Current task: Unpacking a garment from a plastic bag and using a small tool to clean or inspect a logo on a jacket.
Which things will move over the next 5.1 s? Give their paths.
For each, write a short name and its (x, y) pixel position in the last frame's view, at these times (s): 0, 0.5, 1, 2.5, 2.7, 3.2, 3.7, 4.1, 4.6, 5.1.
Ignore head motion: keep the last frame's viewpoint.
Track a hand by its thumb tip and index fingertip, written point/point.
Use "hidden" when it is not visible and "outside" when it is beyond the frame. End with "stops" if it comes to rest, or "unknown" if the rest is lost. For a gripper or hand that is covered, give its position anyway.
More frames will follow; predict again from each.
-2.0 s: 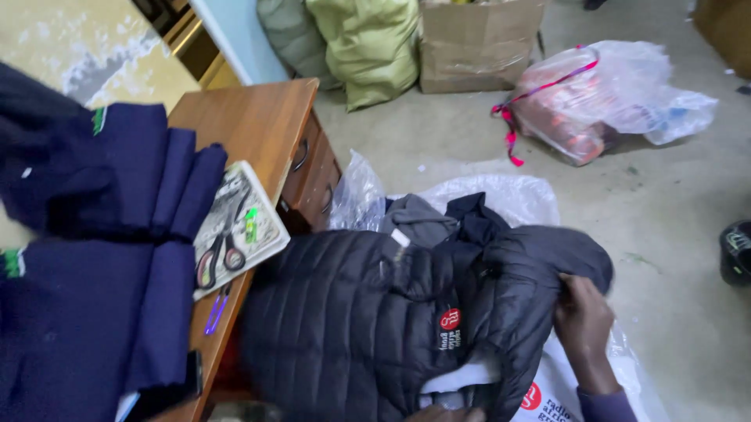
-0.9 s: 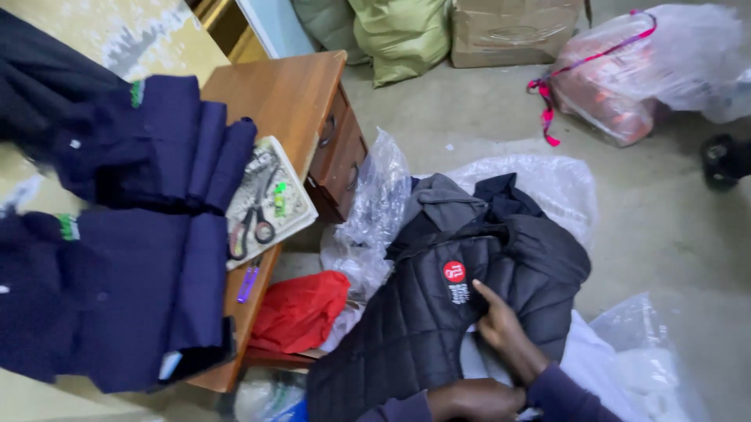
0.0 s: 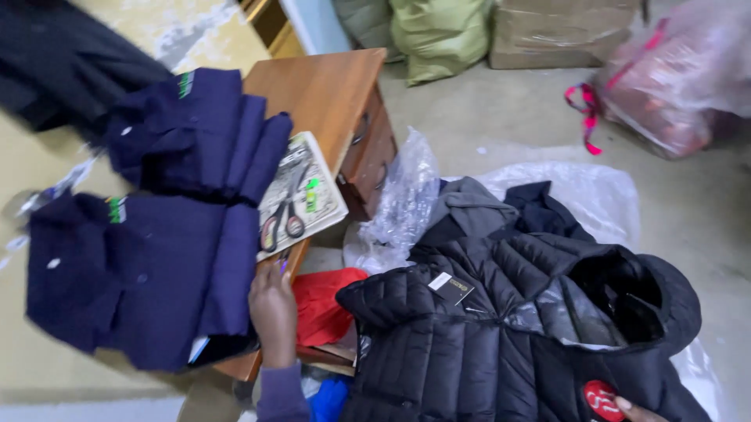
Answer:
black puffer jacket with red logo: (486, 336) (502, 348) (510, 343) (512, 346) (515, 348) (515, 345) (514, 345) (514, 346) (515, 347) (508, 345)
purple thread snips: (283, 266) (448, 341) (537, 388) (556, 386) (562, 388) (564, 386) stops
left hand: (287, 279)/(277, 266) (415, 349)/(425, 323) (524, 404)/(528, 373) (530, 398)/(535, 369) (532, 400)/(537, 371) (530, 397)/(534, 370) (530, 398)/(533, 369) (531, 399)/(537, 371) (528, 394)/(532, 367) (530, 384)/(544, 371)

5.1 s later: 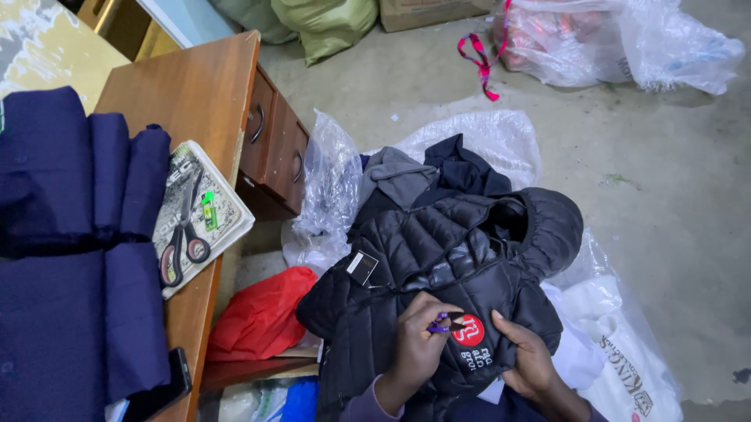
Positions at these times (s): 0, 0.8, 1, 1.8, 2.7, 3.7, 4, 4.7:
left hand: (451, 326)/(459, 311) (445, 329)/(449, 298) (448, 335)/(447, 307) (445, 335)/(448, 311) (441, 331)/(447, 309) (457, 344)/(460, 317) stops

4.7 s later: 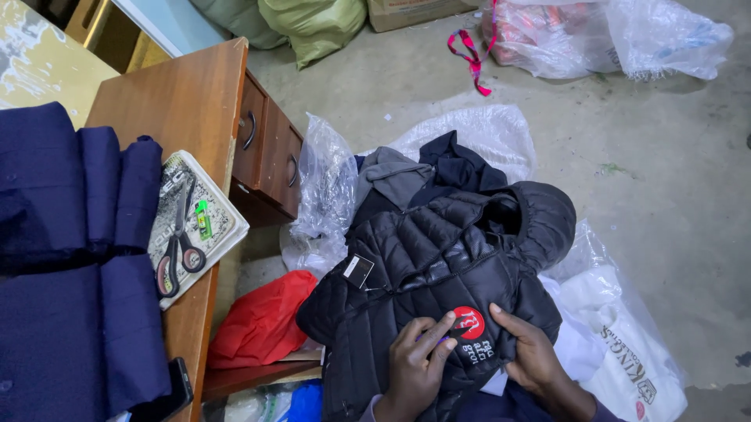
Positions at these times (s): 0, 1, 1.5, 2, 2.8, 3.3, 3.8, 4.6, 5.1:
purple thread snips: (447, 335) (450, 333) (453, 329) (453, 330) (457, 327) (444, 324) (445, 321) stops
left hand: (453, 342)/(452, 316) (456, 341)/(458, 315) (454, 336)/(458, 315) (456, 339)/(457, 316) (455, 334)/(460, 314) (455, 340)/(463, 315) (452, 335)/(464, 313) (453, 325)/(465, 314) (452, 326)/(466, 309)

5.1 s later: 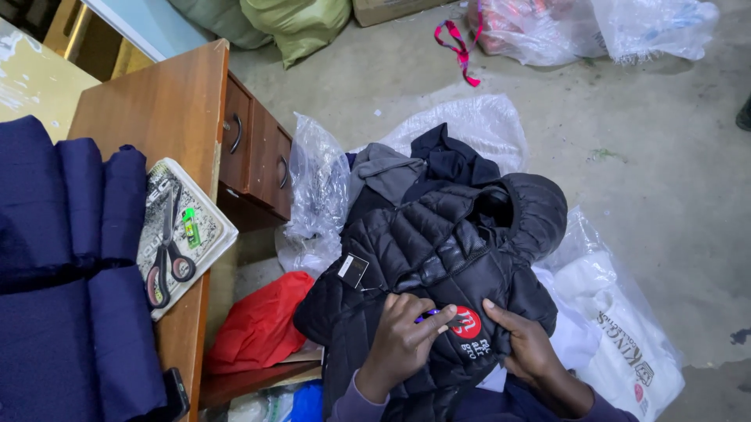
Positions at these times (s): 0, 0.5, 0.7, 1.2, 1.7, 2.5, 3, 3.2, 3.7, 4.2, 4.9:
purple thread snips: (439, 315) (442, 315) (444, 314) (437, 314) (442, 317) (432, 349) (433, 357) (434, 357) (433, 357) (430, 353) (436, 346)
left hand: (443, 326)/(457, 308) (438, 325)/(456, 312) (445, 320)/(457, 311) (447, 324)/(458, 312) (446, 324)/(451, 301) (440, 352)/(434, 323) (444, 357)/(436, 330) (444, 357)/(437, 329) (444, 356)/(439, 326) (442, 357)/(441, 328) (446, 352)/(442, 326)
right hand: (494, 310)/(475, 308) (491, 309)/(471, 309) (492, 308)/(472, 309) (491, 310)/(469, 313) (495, 302)/(469, 299) stops

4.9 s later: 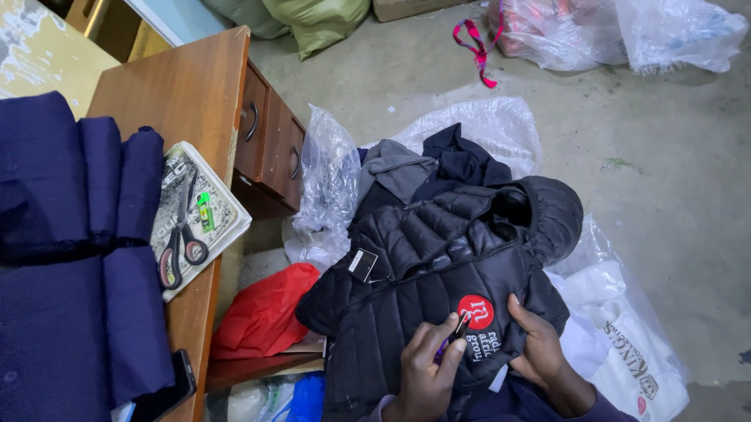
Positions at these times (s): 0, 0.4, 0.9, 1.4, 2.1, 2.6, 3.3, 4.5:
purple thread snips: (451, 338) (456, 331) (457, 337) (442, 331) (491, 377) (431, 326) (433, 324) (439, 334)
left hand: (461, 344)/(458, 318) (462, 339)/(463, 316) (461, 339)/(460, 317) (456, 338)/(448, 309) (497, 392)/(507, 372) (445, 339)/(452, 320) (443, 339)/(451, 321) (448, 342)/(450, 324)
right hand: (511, 297)/(483, 289) (510, 298)/(481, 293) (514, 298)/(485, 294) (491, 326)/(479, 319) (491, 336)/(473, 327) (503, 348)/(487, 309) (504, 355)/(486, 303) (500, 352)/(479, 308)

